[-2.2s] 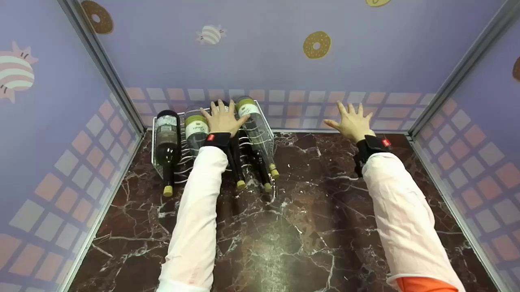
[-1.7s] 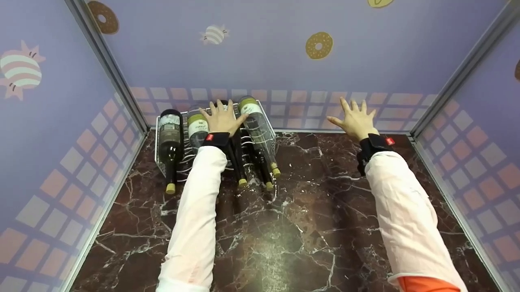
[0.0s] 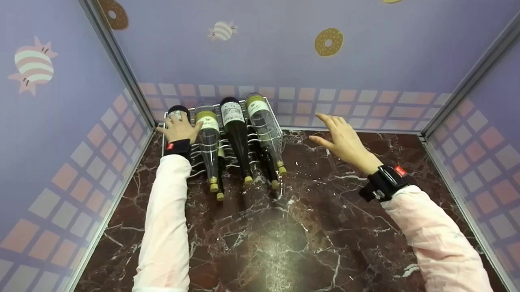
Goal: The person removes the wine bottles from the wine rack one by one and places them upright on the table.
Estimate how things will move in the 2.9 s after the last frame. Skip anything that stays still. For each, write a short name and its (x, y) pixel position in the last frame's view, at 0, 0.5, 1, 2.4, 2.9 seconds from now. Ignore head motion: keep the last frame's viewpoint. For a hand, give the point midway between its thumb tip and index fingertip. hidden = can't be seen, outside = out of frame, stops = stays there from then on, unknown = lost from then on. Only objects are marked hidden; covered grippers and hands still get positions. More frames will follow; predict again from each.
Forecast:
dark green wine bottle: (178, 115) (178, 115) (180, 120) (181, 128) (207, 116)

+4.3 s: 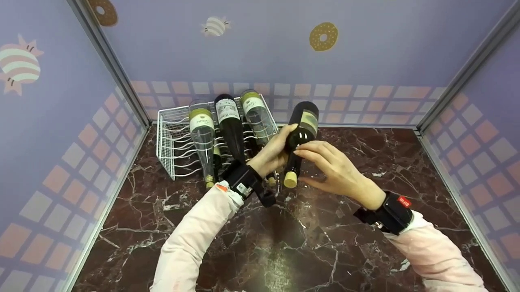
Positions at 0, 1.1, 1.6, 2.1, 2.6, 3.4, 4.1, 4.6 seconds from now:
dark green wine bottle: hidden (308, 138) (306, 142) (322, 144) (341, 140) (363, 135) (373, 131) (374, 129)

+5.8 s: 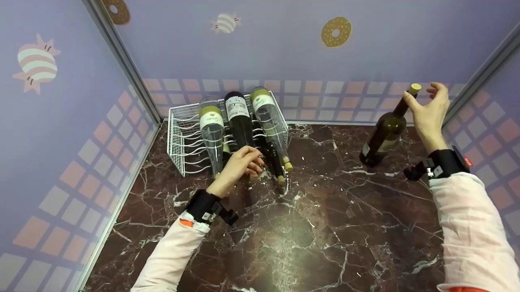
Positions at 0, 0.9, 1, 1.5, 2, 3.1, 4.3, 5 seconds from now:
clear wine bottle with yellow-green label: (213, 139) (213, 139) (213, 139) (213, 139) (215, 137) (213, 136) (210, 124) (231, 120)
left hand: (257, 150) (215, 128) (212, 126) (207, 122) (211, 122) (208, 127) (203, 115) (226, 112)
right hand: (414, 85) (333, 145) (328, 154) (327, 165) (332, 169) (335, 173) (322, 178) (307, 180)

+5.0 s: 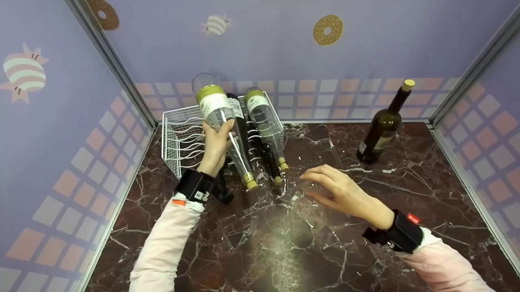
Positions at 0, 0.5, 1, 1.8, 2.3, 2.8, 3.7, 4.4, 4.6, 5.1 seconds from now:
clear wine bottle with yellow-green label: (223, 123) (246, 125) (271, 132) (297, 149) (298, 150) (299, 148) (301, 146) (317, 138) (321, 131) (332, 123)
left hand: (220, 115) (244, 115) (270, 123) (300, 139) (303, 143) (303, 141) (302, 140) (284, 134) (284, 135) (281, 137)
right hand: (302, 181) (297, 182) (294, 183) (290, 181) (292, 179) (294, 176) (296, 174) (312, 140) (318, 129) (330, 106)

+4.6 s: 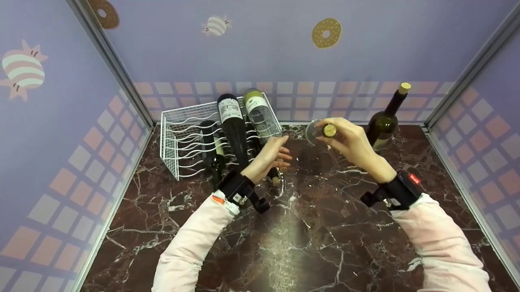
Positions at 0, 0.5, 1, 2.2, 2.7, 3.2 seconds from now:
clear wine bottle with yellow-green label: (319, 132) (330, 125) (334, 124) (349, 121) stops
left hand: (282, 135) (280, 138) (278, 138) (274, 139) stops
right hand: (316, 130) (328, 108) (335, 99) (353, 89) stops

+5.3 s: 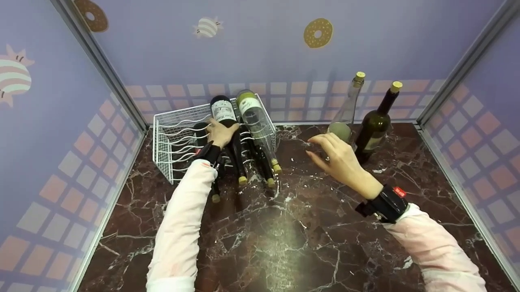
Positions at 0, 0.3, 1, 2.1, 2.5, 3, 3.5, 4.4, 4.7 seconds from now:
tall dark wine bottle with white label: hidden (228, 132) (228, 132) (227, 124) (241, 131) (256, 130) (276, 138) (287, 141) (288, 141)

